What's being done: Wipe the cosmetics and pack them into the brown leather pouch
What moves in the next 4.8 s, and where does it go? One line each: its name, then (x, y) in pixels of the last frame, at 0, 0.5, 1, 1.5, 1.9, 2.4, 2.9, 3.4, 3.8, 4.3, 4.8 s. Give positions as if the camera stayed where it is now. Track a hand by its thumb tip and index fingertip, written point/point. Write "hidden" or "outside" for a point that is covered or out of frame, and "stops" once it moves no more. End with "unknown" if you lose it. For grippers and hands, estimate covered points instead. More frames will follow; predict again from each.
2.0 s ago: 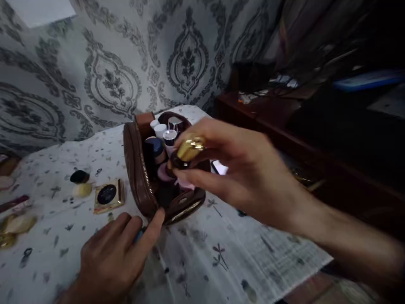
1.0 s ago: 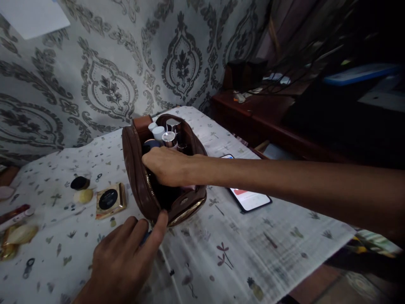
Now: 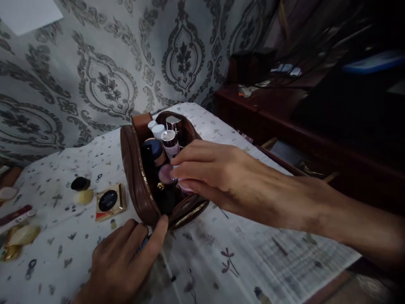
gold lipstick tube: (11, 248) (11, 248) (11, 248) (11, 248) (11, 248) (11, 248) (11, 248) (1, 245) (19, 249) (86, 243) (86, 243)
blue wiping cloth: (144, 243) (142, 244) (143, 243) (143, 244) (147, 256) hidden hidden hidden (26, 254) (20, 251) hidden
cream round cosmetic container: (25, 235) (25, 235) (25, 235) (25, 235) (25, 235) (25, 235) (25, 234) (26, 233) (47, 225) (50, 228) (50, 228)
left hand: (150, 235)/(166, 218) (152, 234)/(164, 217) (150, 235)/(165, 217) (148, 238)/(166, 218) (151, 248)/(172, 232) (138, 260)/(131, 256) (30, 239)/(42, 225) (13, 254)/(16, 232) (27, 258)/(33, 231) (23, 250)/(37, 232) (34, 216)/(26, 211)
right hand: (181, 180)/(179, 191) (162, 177)/(155, 188) unknown

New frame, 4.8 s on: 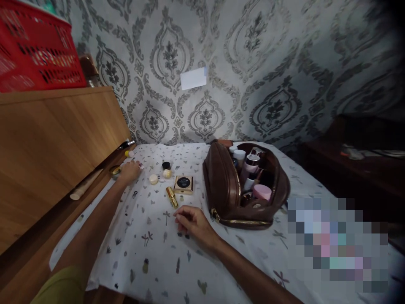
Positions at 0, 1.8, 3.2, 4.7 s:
gold lipstick tube: (171, 197) (171, 197) (171, 197) (180, 209)
blue wiping cloth: hidden hidden (155, 189) (172, 207)
yellow cosmetic container: (127, 154) hidden (133, 176) (133, 176)
right hand: (173, 215)/(175, 219) (171, 217)/(174, 222) (177, 215)/(176, 216) (181, 211)/(179, 209)

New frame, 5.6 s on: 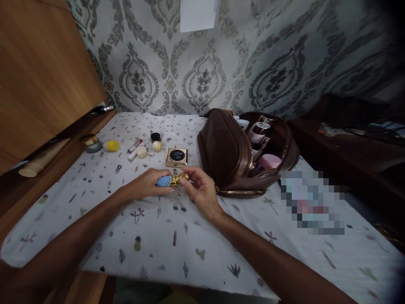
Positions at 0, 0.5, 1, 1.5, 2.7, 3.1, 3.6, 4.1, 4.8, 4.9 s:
gold lipstick tube: (179, 179) (180, 177) (177, 183) (173, 183) (175, 186) (174, 188) (174, 189) (194, 192) outside (404, 139)
blue wiping cloth: (164, 181) (166, 186) (162, 181) (162, 183) (162, 187) (162, 187) (161, 188) (183, 182) (238, 163) (237, 164)
left hand: (176, 189)/(167, 187) (173, 175)/(166, 185) (171, 171)/(176, 171) (170, 173)/(168, 180) (168, 167)/(164, 177) (168, 168)/(166, 177) (168, 168)/(167, 178) (193, 172)/(193, 173) (238, 166)/(262, 164) (234, 167)/(260, 164)
right hand: (179, 178)/(179, 171) (177, 180)/(173, 177) (174, 183)/(172, 184) (171, 184)/(176, 193) (169, 193)/(173, 180) (175, 183)/(170, 178) (175, 183)/(168, 175) (193, 198)/(193, 162) outside (392, 144)/outside

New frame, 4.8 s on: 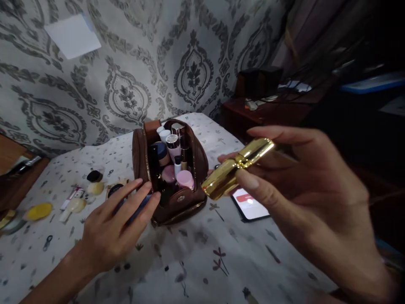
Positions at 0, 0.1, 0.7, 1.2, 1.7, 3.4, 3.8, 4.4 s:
gold lipstick tube: (238, 168) (223, 157) (148, 149) (152, 163) (154, 169) (156, 178) hidden hidden
blue wiping cloth: (134, 208) (134, 209) (133, 211) (131, 209) (130, 210) (135, 211) (126, 222) hidden
left hand: (143, 205)/(159, 196) (141, 207)/(157, 198) (137, 213)/(153, 201) (139, 215)/(155, 202) (140, 215)/(156, 203) (143, 215)/(155, 201) (126, 231)/(139, 215) (65, 223)/(77, 207)
right hand: (232, 174)/(249, 137) (217, 163)/(231, 129) (151, 153)/(142, 143) (154, 160)/(147, 158) (160, 166)/(151, 170) unknown

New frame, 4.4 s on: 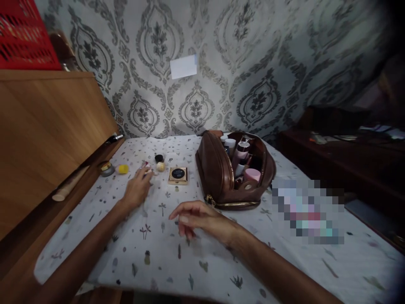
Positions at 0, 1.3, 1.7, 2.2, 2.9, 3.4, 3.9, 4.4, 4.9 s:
blue wiping cloth: hidden (179, 196) (177, 203) (172, 198) (177, 195) (173, 187) (177, 199) stops
red and white lip gloss: (144, 165) (190, 188) (190, 189) (185, 194) (196, 185) (186, 195) stops
left hand: (147, 180)/(154, 173) (187, 194)/(187, 193) (179, 187)/(185, 188) (177, 184)/(175, 184) (179, 196)/(185, 183) (177, 185)/(177, 182) (181, 198)/(185, 194) (179, 203)/(182, 200) (182, 203)/(185, 199)
right hand: (179, 218)/(171, 220) (188, 195)/(184, 186) (188, 194)/(187, 190) (187, 200)/(182, 194) (196, 189)/(193, 189) (188, 198)/(186, 199) (189, 197)/(189, 198) (189, 195)/(187, 198) (188, 195)/(185, 200)

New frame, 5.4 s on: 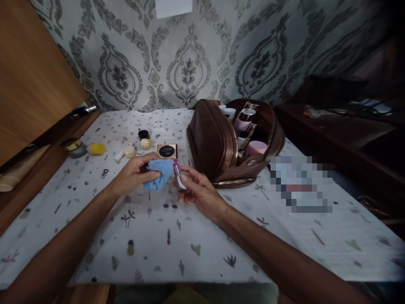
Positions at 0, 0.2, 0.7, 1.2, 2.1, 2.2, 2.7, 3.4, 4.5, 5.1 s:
blue wiping cloth: (159, 174) (163, 177) (164, 197) (163, 174) (159, 167) (163, 173) (167, 184) (168, 186) (165, 188) (218, 174)
red and white lip gloss: (179, 175) (179, 176) (180, 172) (179, 178) (178, 176) (177, 180) (183, 171) (181, 174) (186, 172) (331, 146)
left hand: (166, 175)/(167, 168) (168, 176)/(172, 167) (170, 197)/(174, 194) (168, 172)/(168, 165) (164, 164)/(163, 158) (166, 167)/(166, 162) (173, 180)/(174, 177) (174, 181)/(176, 177) (175, 180)/(174, 181) (216, 165)/(231, 150)
right hand: (179, 174)/(174, 171) (180, 176)/(175, 171) (181, 173)/(178, 170) (178, 176)/(174, 180) (179, 176)/(176, 174) (177, 178)/(174, 174) (180, 173)/(177, 176) (182, 171)/(179, 174) (179, 177)/(186, 173) (328, 165)/(309, 146)

